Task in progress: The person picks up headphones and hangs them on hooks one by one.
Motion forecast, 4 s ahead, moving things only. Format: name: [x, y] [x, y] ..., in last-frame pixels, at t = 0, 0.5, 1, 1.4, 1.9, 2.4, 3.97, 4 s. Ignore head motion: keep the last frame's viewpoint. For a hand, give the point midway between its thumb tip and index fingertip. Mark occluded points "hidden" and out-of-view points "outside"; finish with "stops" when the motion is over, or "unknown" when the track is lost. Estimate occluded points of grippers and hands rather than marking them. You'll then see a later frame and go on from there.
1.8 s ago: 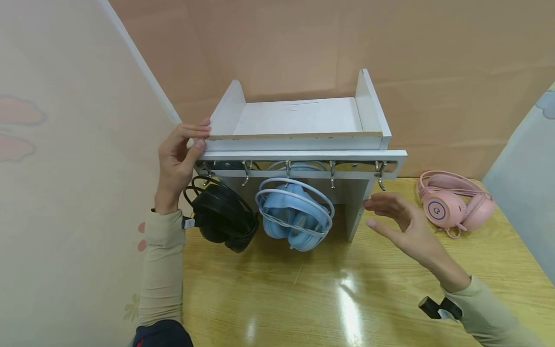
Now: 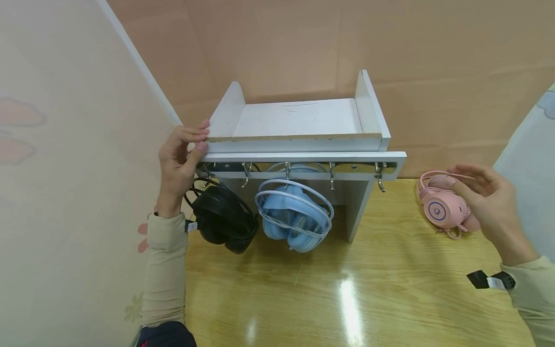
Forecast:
right hand: [461, 176] [468, 171] [475, 170] [484, 166] [491, 167] [494, 168] [501, 174] [501, 175]

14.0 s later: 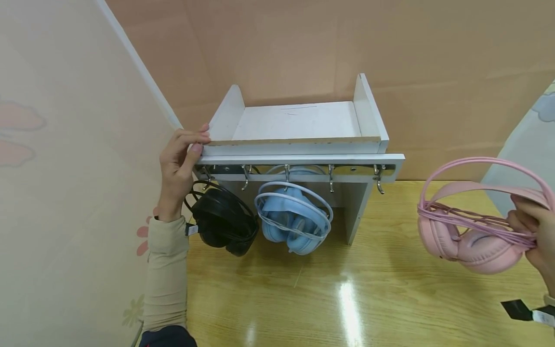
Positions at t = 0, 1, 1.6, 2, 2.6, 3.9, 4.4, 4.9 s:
pink headphones: [479, 222] [479, 234] [479, 238] [476, 242] [461, 241] hidden [422, 236] [412, 233]
right hand: [533, 210] [545, 225] [552, 235] [548, 242] [529, 230] unknown

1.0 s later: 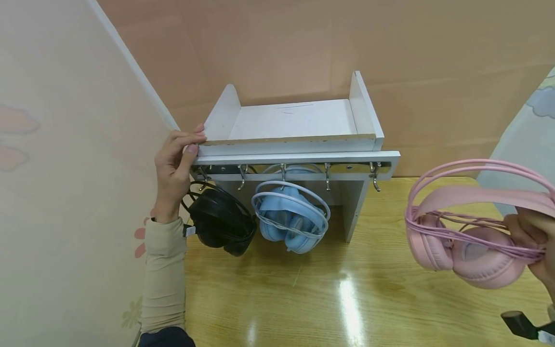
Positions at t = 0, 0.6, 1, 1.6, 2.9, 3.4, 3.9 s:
pink headphones: [475, 229] [474, 233] [472, 238] [456, 237] hidden [419, 232] [408, 230]
right hand: [540, 219] [546, 229] [542, 236] [523, 225] unknown

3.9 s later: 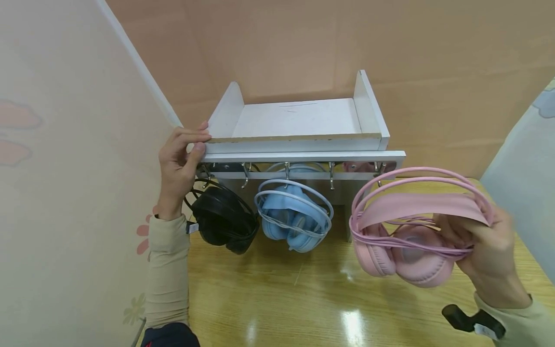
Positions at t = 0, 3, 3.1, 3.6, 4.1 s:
pink headphones: [413, 230] [381, 230] stops
right hand: [472, 218] [416, 220] stops

